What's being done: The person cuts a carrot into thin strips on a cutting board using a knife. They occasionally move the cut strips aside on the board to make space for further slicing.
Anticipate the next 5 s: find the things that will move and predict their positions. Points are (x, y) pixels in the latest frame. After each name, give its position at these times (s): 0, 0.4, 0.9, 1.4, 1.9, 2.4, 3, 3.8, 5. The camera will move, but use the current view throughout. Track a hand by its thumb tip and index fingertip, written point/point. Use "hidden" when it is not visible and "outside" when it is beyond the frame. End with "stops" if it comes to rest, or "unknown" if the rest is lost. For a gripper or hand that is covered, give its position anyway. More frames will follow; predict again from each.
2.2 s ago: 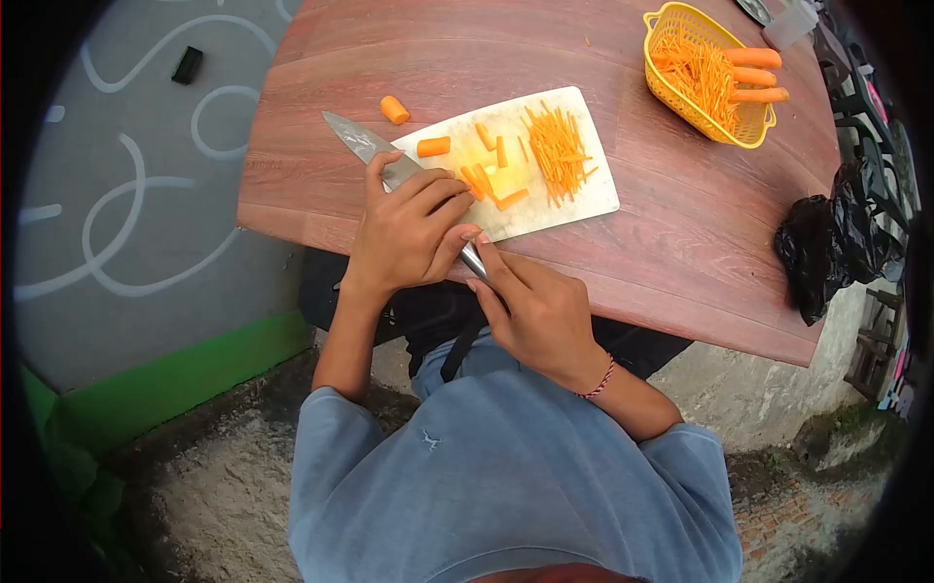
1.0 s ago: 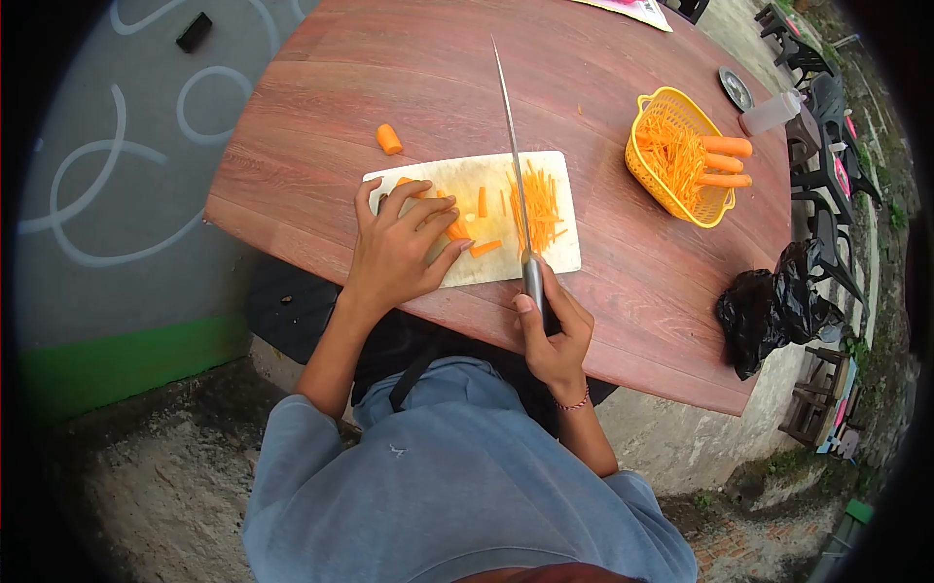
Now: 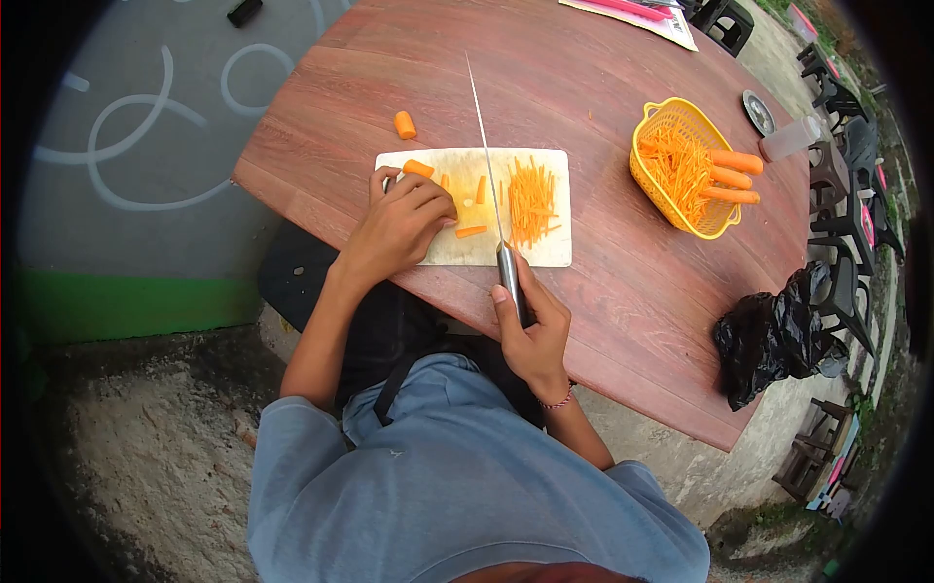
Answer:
large steel kitchen knife: (495, 201) (510, 199) (523, 195) (524, 196) (523, 193) (494, 204) (492, 209) (495, 207) (508, 204)
flat carrot slice: (470, 232) (470, 232) (470, 232) (470, 232) (450, 220) hidden hidden hidden hidden
left hand: (444, 225)/(446, 217) (447, 210)/(460, 188) (453, 238)/(470, 233) (447, 214)/(451, 207) (429, 231)/(448, 219) (476, 210)/(472, 198) (471, 235)/(473, 219) stops
right hand: (496, 289)/(512, 250) (501, 287)/(517, 251) (504, 283)/(525, 250) (505, 285)/(526, 251) (505, 287)/(525, 252) (496, 287)/(515, 247) (493, 276)/(510, 240) (494, 274)/(511, 236) (505, 257)/(517, 227)

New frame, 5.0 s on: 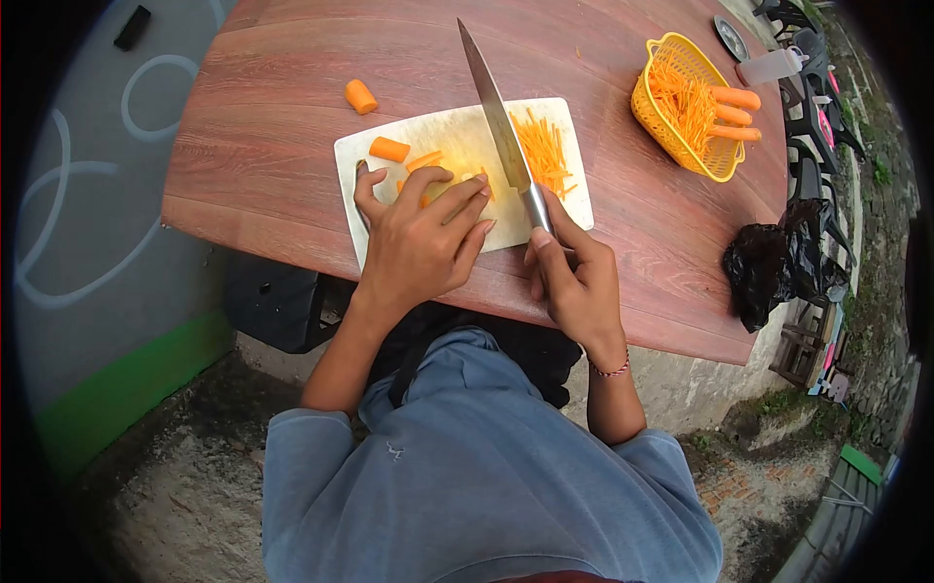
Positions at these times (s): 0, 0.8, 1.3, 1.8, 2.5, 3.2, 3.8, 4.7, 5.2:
large steel kitchen knife: (518, 172) (498, 188) (490, 155) (509, 166) (516, 179) (515, 184) (513, 182) (504, 187) (503, 189)
thin carrot slice: hidden hidden hidden hidden (403, 227) (463, 222) (477, 173) stops
left hand: (482, 223)/(480, 198) (482, 227)/(481, 199) (482, 226)/(481, 198) (479, 226)/(477, 207) (400, 237)/(387, 218) (447, 217)/(446, 207) (469, 178)/(468, 167) (482, 217)/(478, 198) (468, 211)/(467, 180)
right hand: (531, 237)/(530, 196) (519, 278)/(523, 231) (511, 226)/(513, 185) (528, 244)/(530, 196) (533, 253)/(536, 209) (533, 261)/(535, 215) (533, 263)/(536, 213) (522, 265)/(522, 219) (523, 266)/(523, 220)

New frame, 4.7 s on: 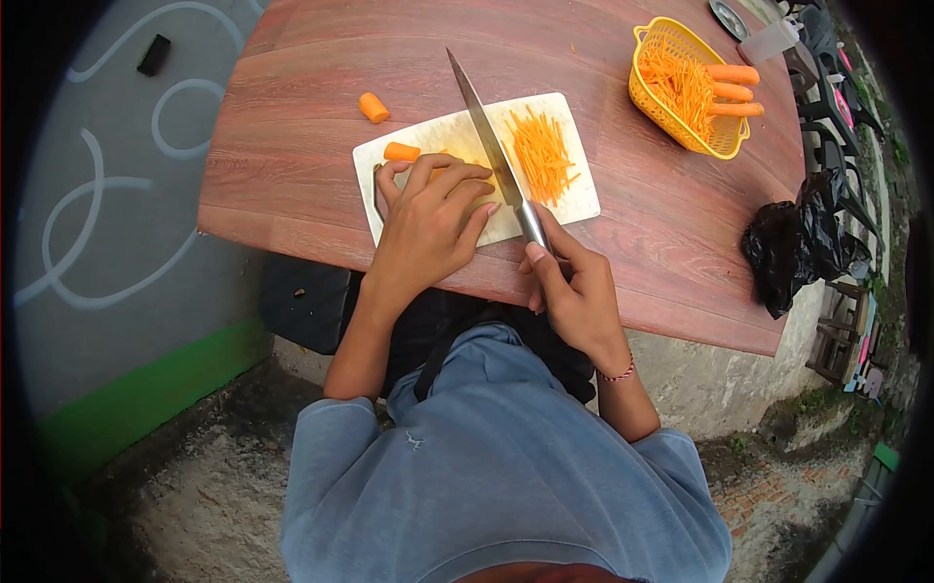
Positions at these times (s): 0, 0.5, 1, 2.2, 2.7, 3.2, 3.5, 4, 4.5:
left hand: (489, 208)/(483, 191) (476, 204)/(473, 176) (477, 210)/(476, 190) (482, 181)/(475, 164) (476, 196)/(476, 187) (472, 209)/(469, 195) (478, 202)/(465, 191) (480, 199)/(467, 190) (467, 187)/(458, 184)

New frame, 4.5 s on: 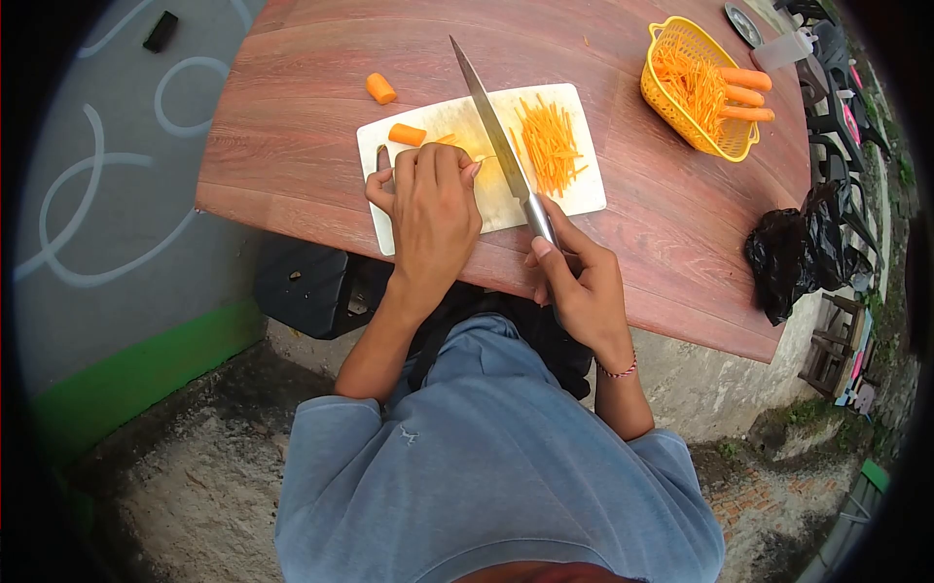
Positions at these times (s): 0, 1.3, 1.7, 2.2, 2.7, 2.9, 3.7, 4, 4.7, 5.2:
large steel kitchen knife: (511, 171) (514, 171) (511, 167) (505, 156) (502, 149) (508, 151) (512, 173) (511, 174) (517, 149) (510, 169)
thin carrot slice: (480, 162) (500, 170) (500, 169) (497, 169) (496, 165) (495, 167) stops
left hand: (473, 172)/(463, 169) (494, 208)/(496, 178) (495, 211)/(498, 180) (497, 211)/(495, 182) (498, 213)/(496, 181) (499, 216)/(496, 180) (500, 223)/(496, 182) (500, 219)/(494, 184) stops
right hand: (532, 244)/(534, 202) (534, 243)/(537, 200) (533, 239)/(536, 196) (530, 225)/(530, 184) (529, 213)/(526, 173) (534, 217)/(533, 177) (538, 245)/(537, 200) (532, 251)/(533, 210) (543, 211)/(540, 172) (535, 240)/(537, 200)

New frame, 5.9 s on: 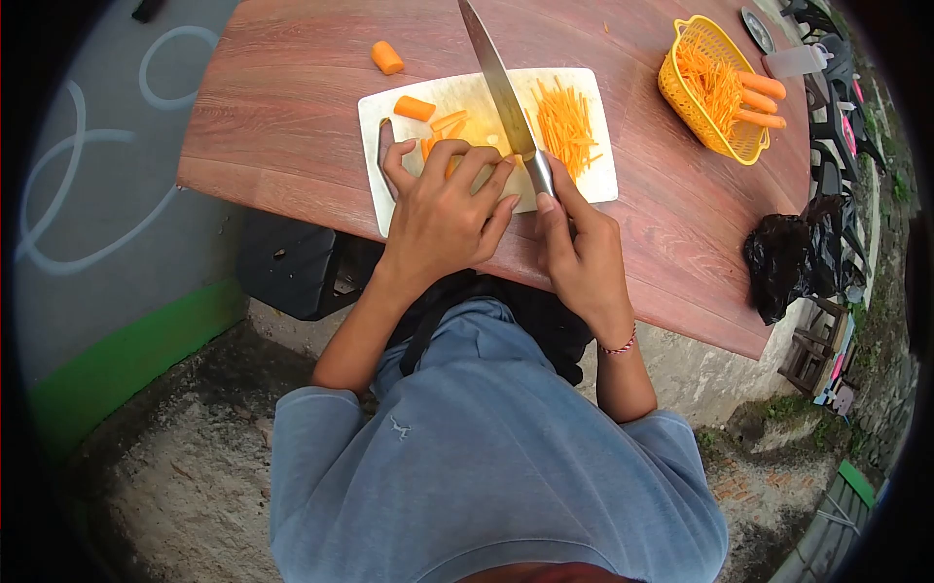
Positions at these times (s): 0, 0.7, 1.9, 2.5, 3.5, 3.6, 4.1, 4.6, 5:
large steel kitchen knife: (520, 134) (528, 137) (523, 142) (523, 144) (532, 147) stops
wide carrot slice: hidden hidden (453, 172) (450, 184) (482, 163) (481, 162) (511, 165) stops
left hand: (508, 201)/(508, 167) (501, 201)/(501, 188) (441, 193)/(444, 158) (445, 192)/(450, 177) (480, 161)/(466, 148) (479, 161)/(465, 149) (515, 170)/(506, 149) (484, 187)/(483, 170) (493, 180)/(492, 167)
right hand: (541, 203)/(547, 161) (551, 214)/(553, 172) (544, 224)/(547, 181) (544, 224)/(548, 181) (550, 219)/(551, 175) stops

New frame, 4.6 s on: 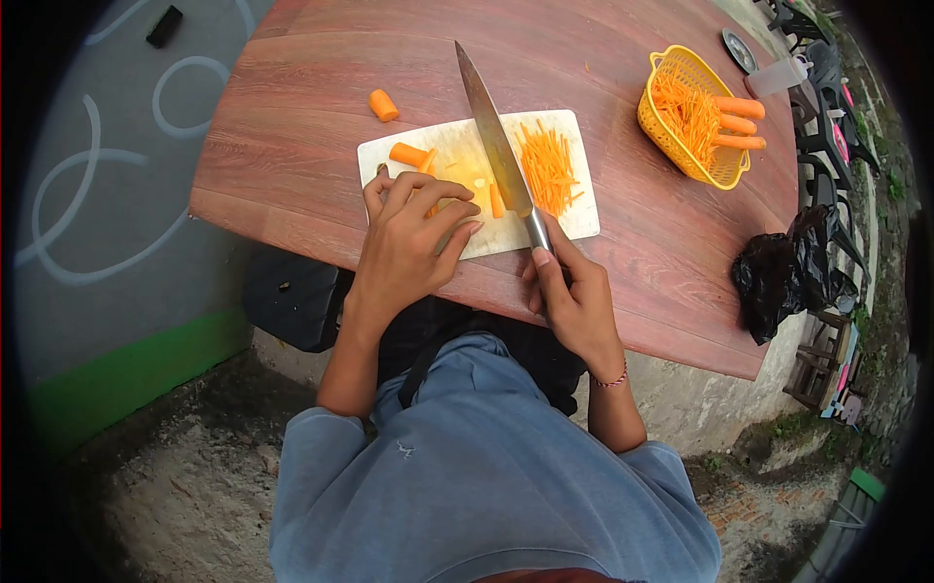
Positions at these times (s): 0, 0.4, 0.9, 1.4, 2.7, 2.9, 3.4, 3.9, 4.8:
large steel kitchen knife: (517, 189) (516, 190) (519, 185) (547, 178) (513, 196) (513, 201) (510, 202) (508, 177) (509, 194)
left hand: (472, 228)/(470, 212) (479, 221)/(479, 209) (492, 220)/(491, 206) (506, 220)/(503, 190) (487, 215)/(487, 205) stops
right hand: (535, 255)/(534, 212) (531, 254)/(533, 213) (535, 251)/(539, 211) (555, 250)/(560, 206) (531, 265)/(535, 228) (528, 270)/(533, 232) (521, 279)/(531, 237) (522, 243)/(532, 203) (523, 267)/(529, 231)

